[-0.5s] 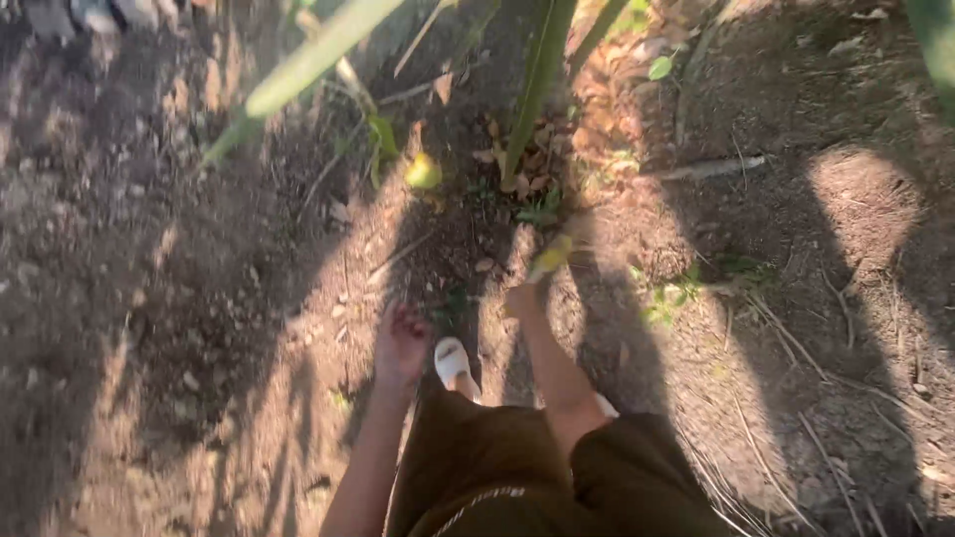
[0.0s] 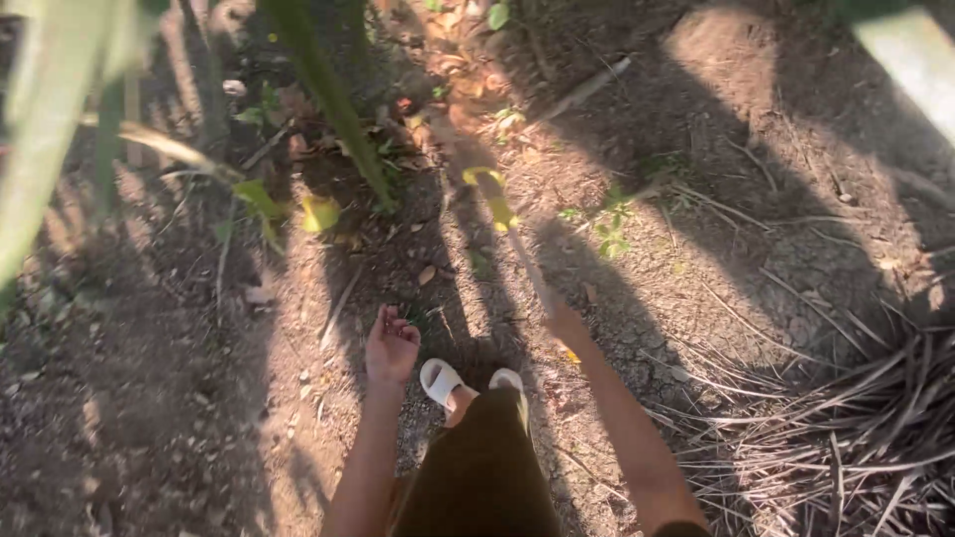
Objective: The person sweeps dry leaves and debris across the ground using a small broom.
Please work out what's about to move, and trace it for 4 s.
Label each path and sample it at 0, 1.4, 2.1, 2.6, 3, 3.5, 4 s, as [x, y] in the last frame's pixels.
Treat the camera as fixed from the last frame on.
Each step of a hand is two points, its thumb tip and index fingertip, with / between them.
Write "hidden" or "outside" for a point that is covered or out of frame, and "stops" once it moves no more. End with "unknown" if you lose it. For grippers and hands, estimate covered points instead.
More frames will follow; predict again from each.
small broom with grey and yellow handle: [498, 209] [453, 161] [436, 103] [454, 61] [338, 33] outside [465, 17]
left hand: [377, 316]/[383, 309] [358, 223]/[363, 220] [337, 174]/[344, 171] [312, 138]/[317, 132] [333, 85]/[338, 80] [333, 78]/[333, 74] [318, 105]/[313, 104]
right hand: [541, 323]/[545, 293] [442, 234]/[453, 212] [421, 184]/[440, 158] [439, 122]/[453, 101] [423, 81]/[425, 69] [412, 20]/[416, 10] [459, 97]/[465, 93]

